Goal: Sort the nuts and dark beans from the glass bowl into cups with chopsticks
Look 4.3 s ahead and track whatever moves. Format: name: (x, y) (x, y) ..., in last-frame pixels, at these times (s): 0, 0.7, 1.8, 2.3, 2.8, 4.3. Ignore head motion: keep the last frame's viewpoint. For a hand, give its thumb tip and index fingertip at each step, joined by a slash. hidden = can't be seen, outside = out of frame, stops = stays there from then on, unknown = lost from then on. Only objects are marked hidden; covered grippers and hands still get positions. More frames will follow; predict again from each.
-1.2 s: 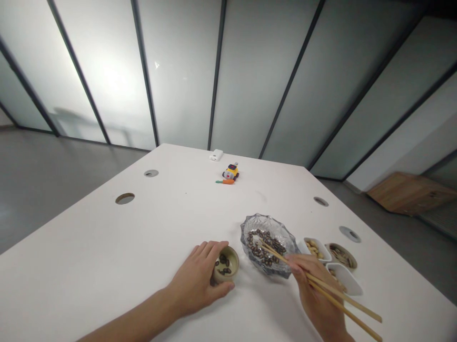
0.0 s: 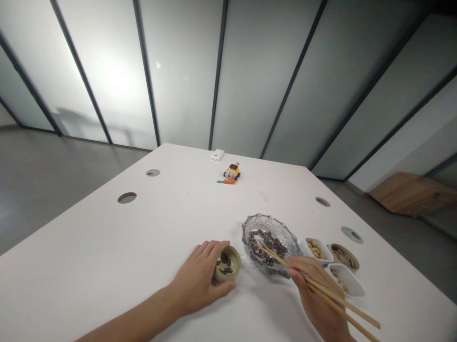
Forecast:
pair of wooden chopsticks: (319, 289) (308, 287) (312, 288) (309, 289) (308, 289) (317, 291)

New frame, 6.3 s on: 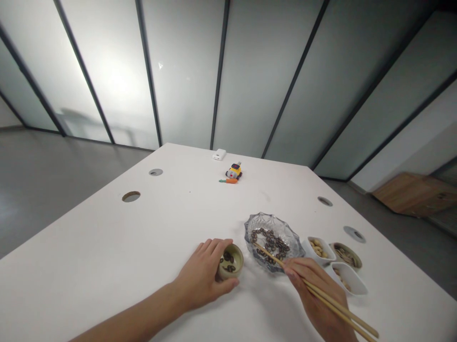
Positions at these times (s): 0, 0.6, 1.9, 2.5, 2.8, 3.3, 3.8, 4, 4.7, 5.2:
pair of wooden chopsticks: (316, 291) (314, 290) (323, 279) (316, 286) (317, 286) (316, 276) stops
right hand: (290, 270)/(283, 271) (289, 270)/(283, 270) (302, 260)/(295, 257) (305, 273)/(294, 277) (305, 272)/(293, 273) (294, 259)/(290, 257) (293, 257)/(288, 255) (295, 259)/(290, 258) (294, 258)/(288, 257) (292, 260)/(285, 258)

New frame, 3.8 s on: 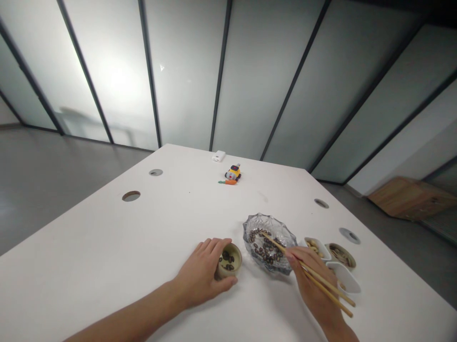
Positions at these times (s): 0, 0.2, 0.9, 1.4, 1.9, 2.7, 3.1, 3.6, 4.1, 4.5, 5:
pair of wooden chopsticks: (308, 273) (311, 274) (310, 275) (309, 276) (304, 276) (312, 287) (326, 289) (319, 278) (311, 272) (334, 270) (318, 265)
right hand: (289, 256)/(285, 254) (291, 257)/(287, 257) (291, 257)/(285, 256) (289, 259)/(282, 257) (284, 259)/(278, 259) (290, 267)/(281, 268) (304, 269)/(294, 266) (299, 261)/(293, 259) (291, 259)/(288, 255) (315, 251)/(306, 253) (303, 249)/(298, 254)

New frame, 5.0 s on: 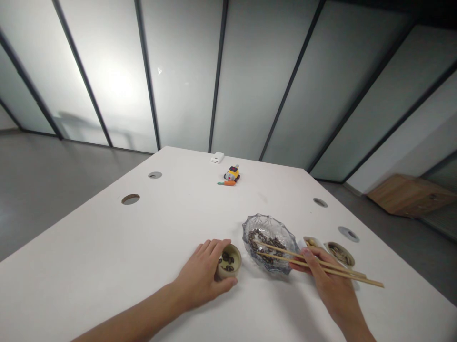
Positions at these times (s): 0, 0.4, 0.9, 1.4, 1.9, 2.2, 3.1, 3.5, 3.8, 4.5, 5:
pair of wooden chopsticks: (317, 264) (318, 267) (316, 267) (314, 270) (316, 269) (317, 270) (311, 279) (308, 281) (309, 282) stops
right hand: (301, 248)/(297, 253) (298, 249)/(298, 258) (299, 249)/(295, 255) (294, 252)/(292, 259) (297, 251)/(294, 258) (296, 253)/(294, 257) (287, 263)/(285, 265) (283, 266)/(283, 269) (285, 267)/(283, 267) stops

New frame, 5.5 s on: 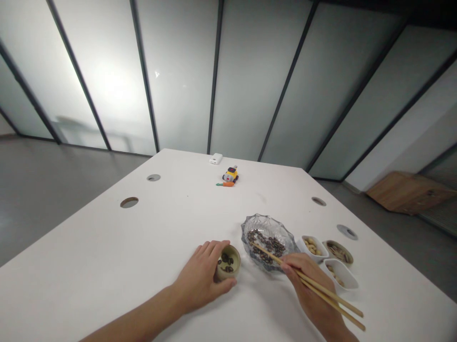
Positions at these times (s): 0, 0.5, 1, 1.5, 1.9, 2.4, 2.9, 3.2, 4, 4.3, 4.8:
pair of wooden chopsticks: (308, 282) (315, 285) (319, 296) (317, 281) (314, 283) (310, 284) (307, 285) (307, 285) (304, 283) stops
right hand: (284, 264)/(282, 267) (288, 264)/(283, 265) (301, 280)/(294, 285) (289, 263)/(287, 265) (289, 264)/(285, 266) (286, 265)/(281, 267) (284, 265)/(278, 267) (284, 266)/(277, 267) (281, 267)/(275, 265) stops

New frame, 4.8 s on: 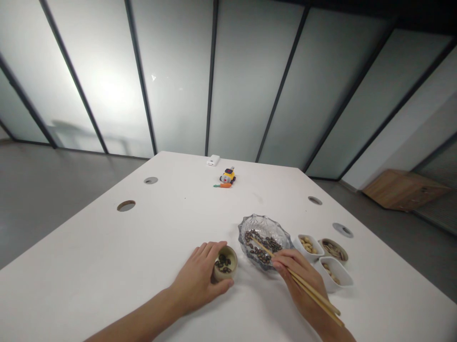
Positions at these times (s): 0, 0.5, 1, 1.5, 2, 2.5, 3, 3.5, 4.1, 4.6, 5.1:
pair of wooden chopsticks: (298, 279) (312, 280) (316, 288) (310, 283) (303, 278) (300, 281) (295, 273) (295, 276) (292, 276) (301, 270) (303, 267)
right hand: (277, 264)/(270, 264) (288, 263)/(280, 265) (291, 270)/(282, 276) (284, 266)/(279, 266) (280, 262)/(275, 266) (277, 264)/(271, 269) (276, 261)/(272, 259) (278, 264)/(272, 267) (274, 263)/(269, 265) (283, 256)/(278, 253) (287, 254)/(281, 256)

